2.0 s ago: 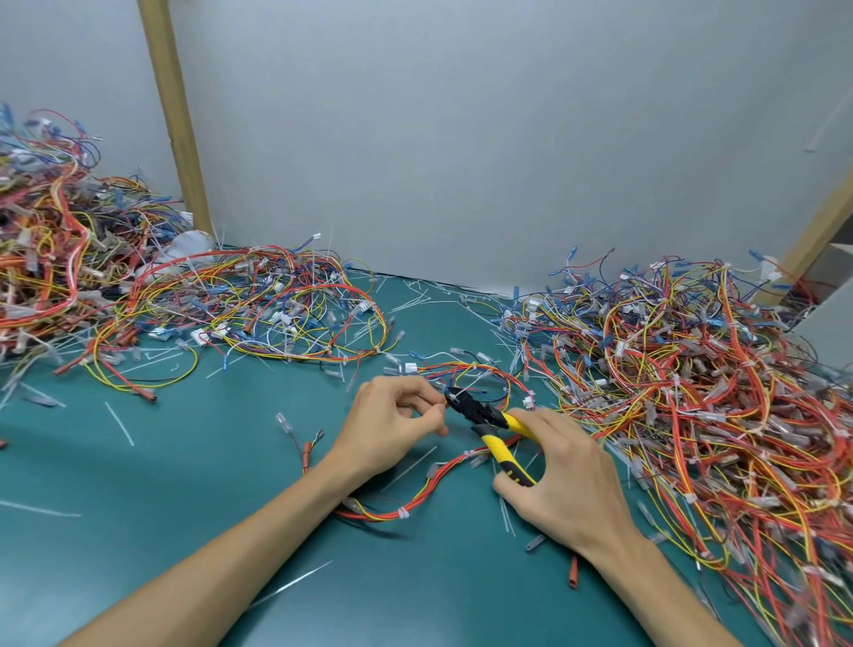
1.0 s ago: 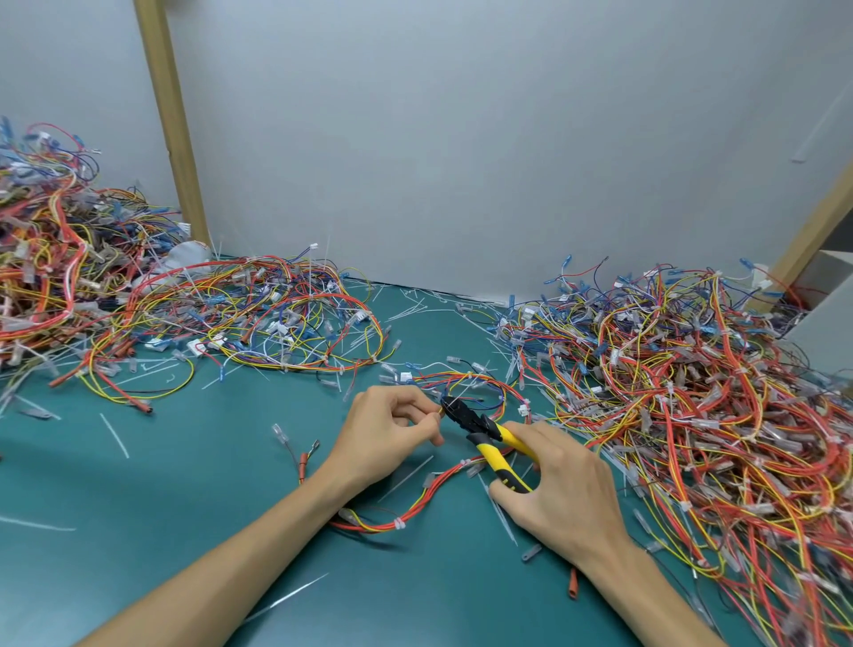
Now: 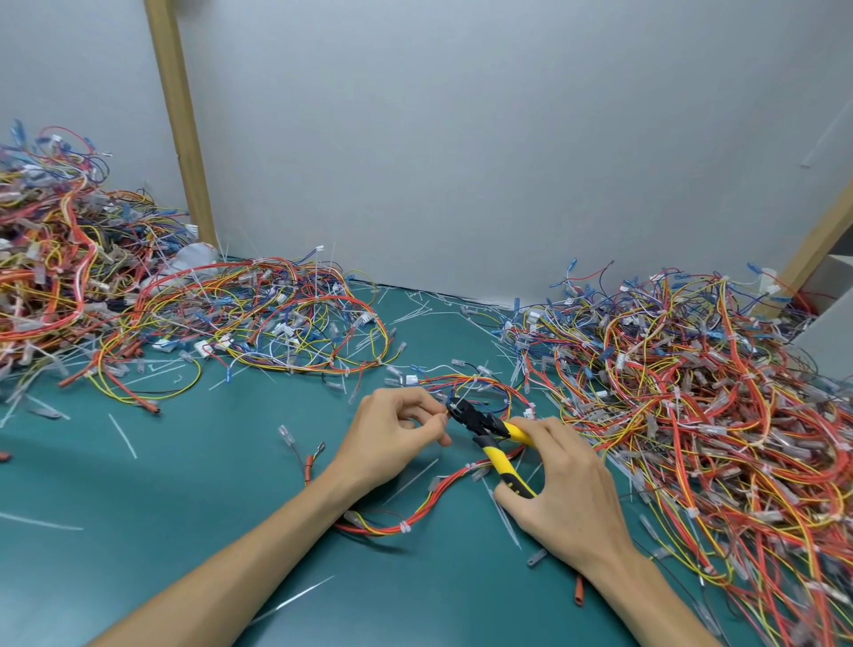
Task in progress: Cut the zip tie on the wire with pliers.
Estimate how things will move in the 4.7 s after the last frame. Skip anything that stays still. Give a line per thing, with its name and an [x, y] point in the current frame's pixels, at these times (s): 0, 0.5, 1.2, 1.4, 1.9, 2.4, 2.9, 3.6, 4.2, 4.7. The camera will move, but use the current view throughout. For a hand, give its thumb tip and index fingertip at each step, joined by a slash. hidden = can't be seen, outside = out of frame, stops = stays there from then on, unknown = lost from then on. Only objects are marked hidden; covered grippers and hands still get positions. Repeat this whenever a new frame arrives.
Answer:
yellow and black pliers: [497, 442] [498, 440] [499, 443] [499, 443] [511, 453] [513, 453] [514, 454] [512, 453] [509, 454] [496, 436]
red and yellow wire harness: [453, 476] [454, 476] [454, 475] [455, 475] [464, 501] [466, 500] [465, 499] [465, 501] [464, 499] [464, 491]
left hand: [444, 418]/[445, 426] [442, 420]/[443, 428] [440, 423]/[442, 430] [446, 416]/[449, 421] [455, 418]/[456, 419] [458, 421]/[454, 422] [453, 422]/[451, 424] [456, 423]/[456, 425] [452, 418]/[451, 421] [443, 407]/[443, 408]
right hand: [502, 486]/[503, 425] [506, 484]/[507, 425] [502, 488]/[502, 441] [492, 477]/[496, 440] [508, 451]/[513, 498] [508, 450]/[506, 488] [510, 457]/[489, 466] [510, 447]/[491, 472] [506, 466]/[493, 478] [487, 475]/[489, 416]

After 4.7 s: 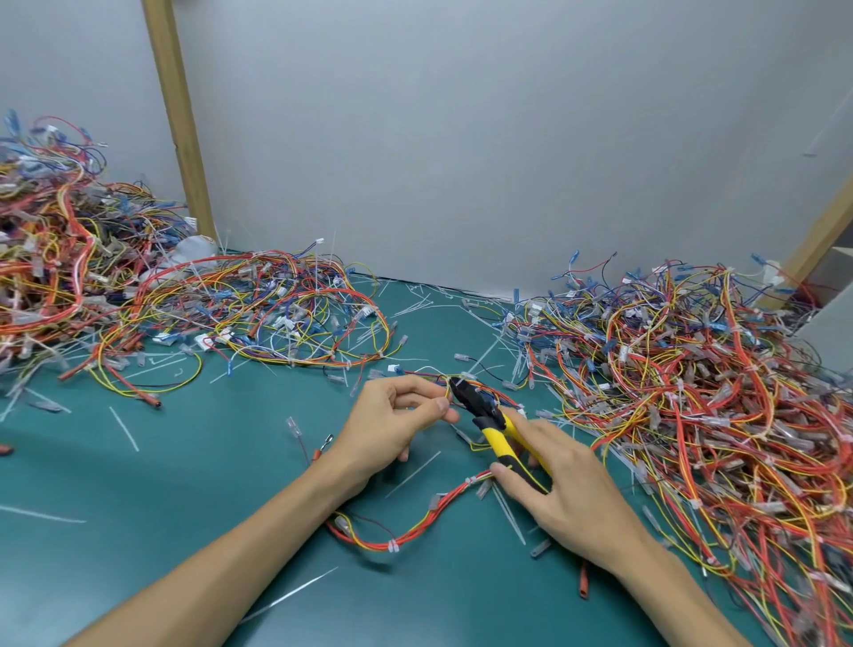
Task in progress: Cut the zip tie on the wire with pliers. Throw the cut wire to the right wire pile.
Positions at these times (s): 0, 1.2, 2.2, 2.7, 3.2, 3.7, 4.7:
yellow and black pliers: [498, 428] [506, 425] [508, 431] [550, 410] [581, 405] [565, 440] [573, 438]
red and yellow wire harness: [467, 483] [472, 486] [473, 488] [483, 485] [486, 482] [483, 481] [479, 481]
left hand: [445, 399]/[445, 401] [441, 397]/[444, 399] [441, 404]/[445, 411] [430, 396]/[442, 396] [412, 390]/[417, 402] [386, 379]/[394, 392] [396, 383]/[399, 396]
right hand: [490, 467]/[492, 408] [495, 451]/[500, 398] [496, 449]/[501, 418] [526, 420]/[530, 413] [556, 410]/[569, 390] [537, 433]/[545, 412] [528, 407]/[516, 402]

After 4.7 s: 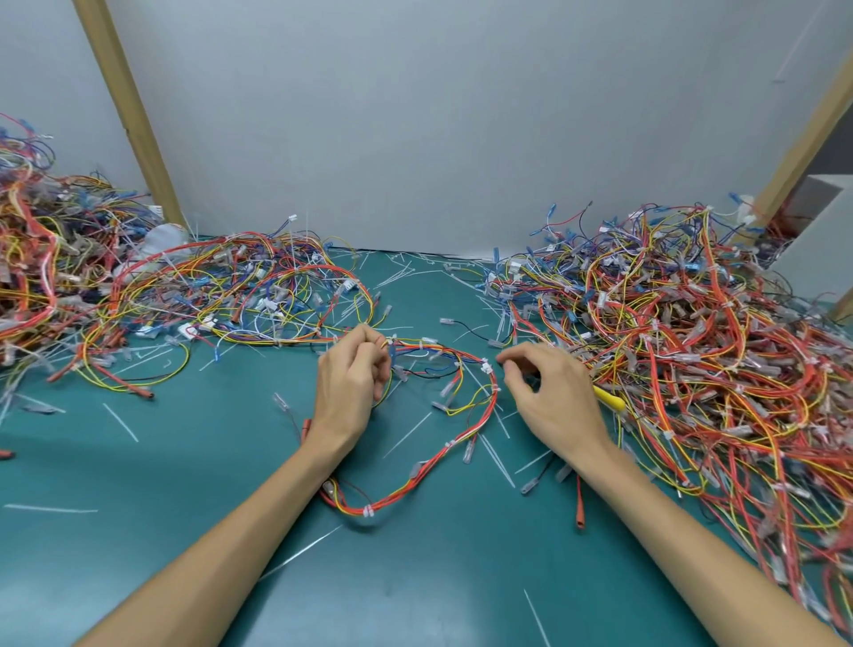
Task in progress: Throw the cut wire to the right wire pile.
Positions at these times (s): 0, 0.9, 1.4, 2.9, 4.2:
red and yellow wire harness: [467, 435] [474, 380] [454, 333] [464, 334] [471, 346]
left hand: [380, 352]/[384, 364] [389, 341]/[397, 346] [399, 329]/[448, 334] [440, 377]/[454, 359] [459, 234]/[477, 220]
right hand: [510, 362]/[498, 358] [484, 276]/[459, 262] [482, 265]/[483, 229] [485, 262]/[484, 223] [529, 259]/[507, 250]

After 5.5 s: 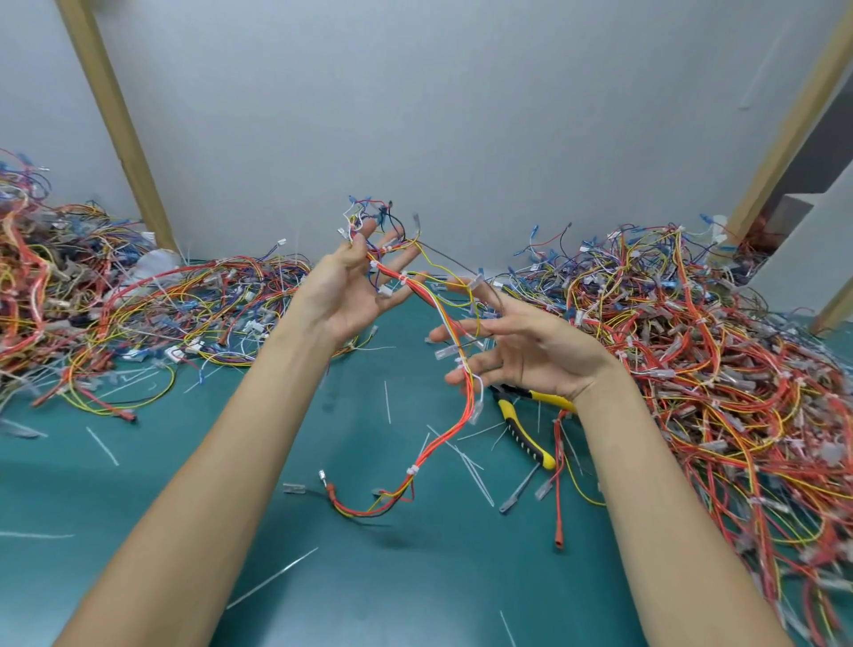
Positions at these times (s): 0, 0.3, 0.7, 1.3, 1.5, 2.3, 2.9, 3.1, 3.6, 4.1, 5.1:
red and yellow wire harness: [464, 363] [472, 364] [484, 362] [491, 328] [485, 332] [481, 321] [482, 320] [493, 314] [509, 314] [534, 329] hidden
left hand: [369, 238]/[380, 221] [371, 232]/[385, 217] [387, 234]/[404, 235] [418, 364]/[439, 357] [445, 396]/[492, 400] [397, 357]/[463, 367] [392, 362]/[452, 383] [401, 365]/[453, 389] [388, 323]/[423, 346] [411, 317]/[425, 328] [417, 364]/[424, 353]
right hand: [473, 325]/[455, 292] [473, 316]/[446, 298] [464, 334]/[430, 317] [484, 298]/[462, 275] [477, 304]/[463, 282] [474, 312]/[464, 287] [475, 301]/[463, 272] [485, 291]/[472, 261] [501, 297]/[472, 270] [530, 332]/[507, 337] [640, 327]/[678, 301]

